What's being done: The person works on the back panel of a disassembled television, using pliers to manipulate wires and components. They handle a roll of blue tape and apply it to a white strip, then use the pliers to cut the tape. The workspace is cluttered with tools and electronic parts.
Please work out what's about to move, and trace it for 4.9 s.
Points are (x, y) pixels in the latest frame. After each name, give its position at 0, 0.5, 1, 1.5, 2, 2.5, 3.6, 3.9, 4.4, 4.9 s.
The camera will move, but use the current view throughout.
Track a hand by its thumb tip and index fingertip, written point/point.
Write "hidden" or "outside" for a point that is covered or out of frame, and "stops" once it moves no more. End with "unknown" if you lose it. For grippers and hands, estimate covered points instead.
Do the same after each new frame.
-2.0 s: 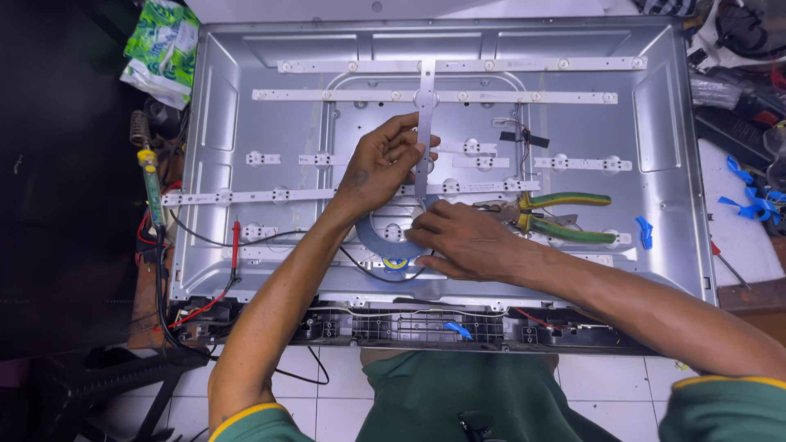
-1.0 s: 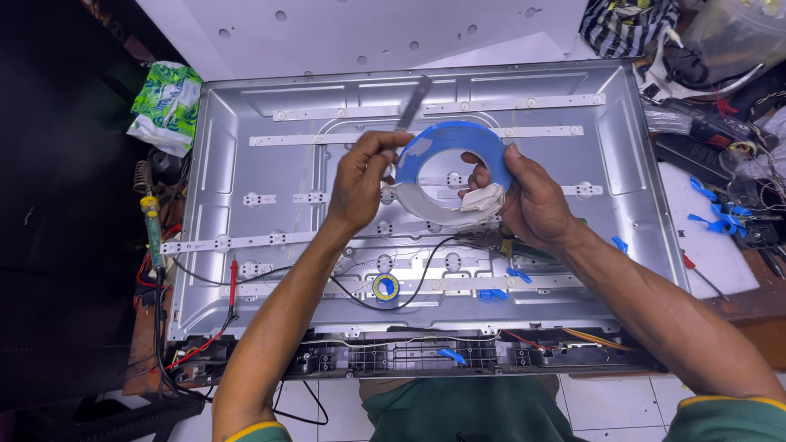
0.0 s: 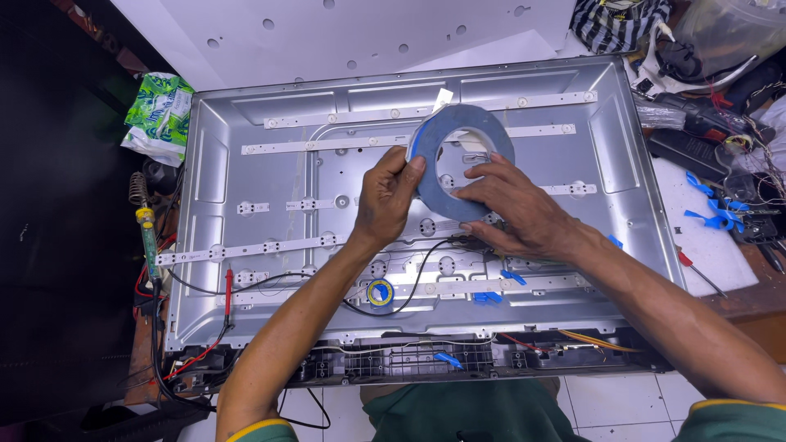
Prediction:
roll of blue tape: (462, 162) (477, 175) (565, 120) (541, 123) (482, 154) (480, 133) (485, 199) (485, 181) (458, 153) (456, 166)
short white LED strip: (432, 117) (436, 130) (433, 145) (442, 145) hidden hidden (478, 138) (466, 126) (442, 97) (456, 113)
crumpled white tissue: (464, 140) (479, 160) (468, 129) (491, 145) (473, 166) (474, 205) (489, 209) (597, 169) (756, 110) (756, 110)
left hand: (419, 162)/(430, 169) (415, 144)/(431, 164) (419, 150)/(424, 166) (443, 151)/(462, 152) (447, 131)/(461, 166) (424, 124)/(445, 153) (453, 156)/(467, 170) (446, 150)/(462, 156) (414, 130)/(438, 141) (397, 146)/(442, 158)
right hand: (464, 224)/(456, 193) (453, 229)/(459, 196) (654, 134)/(580, 131) (618, 85)/(550, 102) (474, 164)/(479, 104) (479, 206)/(469, 203) (461, 199)/(453, 211) (512, 166)/(503, 173) (641, 75)/(675, 54) (490, 154)/(477, 122)

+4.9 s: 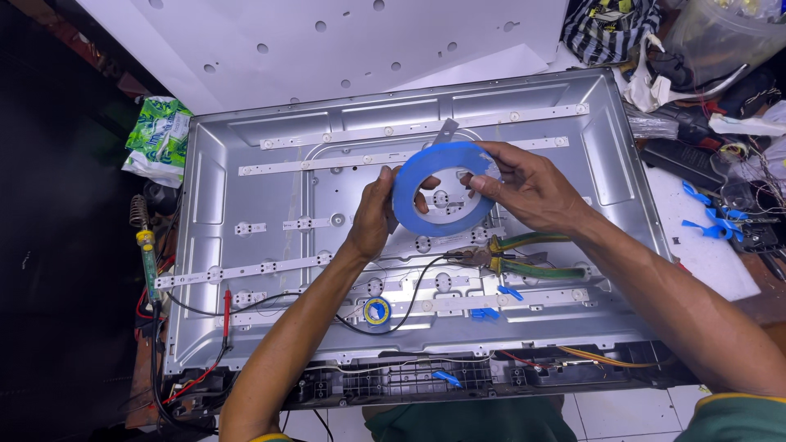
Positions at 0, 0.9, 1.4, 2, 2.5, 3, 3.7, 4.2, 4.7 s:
roll of blue tape: (445, 189) (461, 189) (443, 182) (434, 186) (430, 178) (426, 180) (432, 201) (433, 247) (432, 249)
short white LED strip: (442, 138) (423, 171) (397, 154) (389, 152) (388, 151) (384, 153) (400, 154) (411, 164) (430, 154)
left hand: (385, 171)/(431, 180) (428, 185)/(444, 167) (432, 193)/(400, 130) (433, 195)/(390, 137) (441, 195)/(390, 135) (424, 177)/(382, 132) (430, 185)/(403, 142) (425, 188)/(417, 156) (430, 179)/(418, 144)
right hand: (476, 177)/(464, 145) (478, 153)/(474, 133) (458, 181)/(447, 181) (453, 193)/(455, 166) (452, 220)/(441, 189) (450, 228)/(441, 195) (450, 239)/(446, 240) (438, 228)/(435, 228) (443, 201)/(445, 199)

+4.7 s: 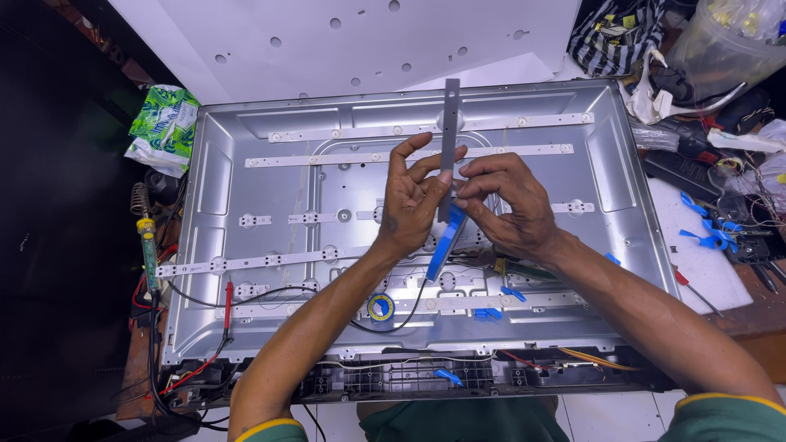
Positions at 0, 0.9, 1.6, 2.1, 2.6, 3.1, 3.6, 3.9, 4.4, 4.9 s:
roll of blue tape: (446, 243) (484, 248) (476, 248) (472, 255) (472, 255) (468, 256) (468, 268) (468, 271) stops
short white LED strip: (448, 150) (553, 155) (532, 155) (515, 158) (499, 160) (511, 160) (521, 174) (521, 178) stops
left hand: (447, 174)/(436, 140) (527, 233)/(550, 167) (520, 232)/(533, 167) (518, 259)/(523, 175) (511, 272)/(508, 170) (514, 267)/(519, 179) (517, 257)/(523, 194) (513, 254)/(523, 195) stops
right hand: (461, 196)/(464, 193) (541, 207)/(547, 201) (568, 165)/(577, 162) (554, 163)/(557, 157) (557, 174)/(558, 166) (552, 146)/(559, 141) (557, 137)/(559, 130) (559, 138)/(562, 130) stops

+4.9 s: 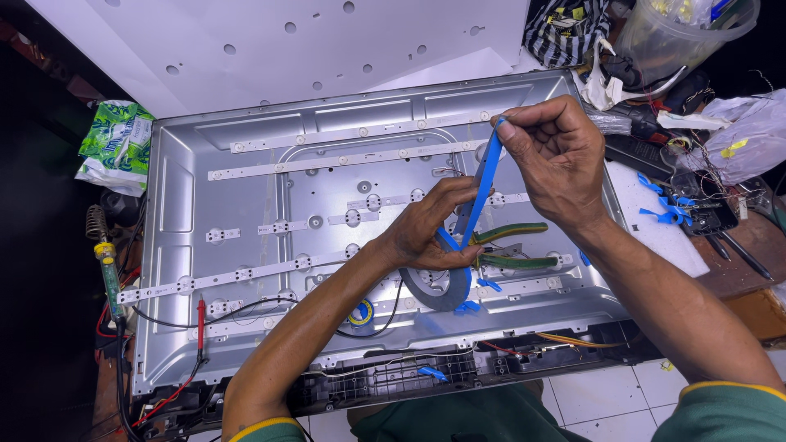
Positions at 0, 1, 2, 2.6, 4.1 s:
short white LED strip: (481, 174) (493, 171) (495, 172) (498, 168) (444, 148)
left hand: (480, 247)/(483, 191) (476, 245)/(469, 194) (480, 246)/(474, 229) (480, 238)/(490, 221) (451, 211)/(458, 198)
right hand: (511, 126)/(519, 116) (524, 113)/(557, 104) (527, 115)/(562, 101) (524, 112)/(552, 90) (493, 269)/(501, 255)

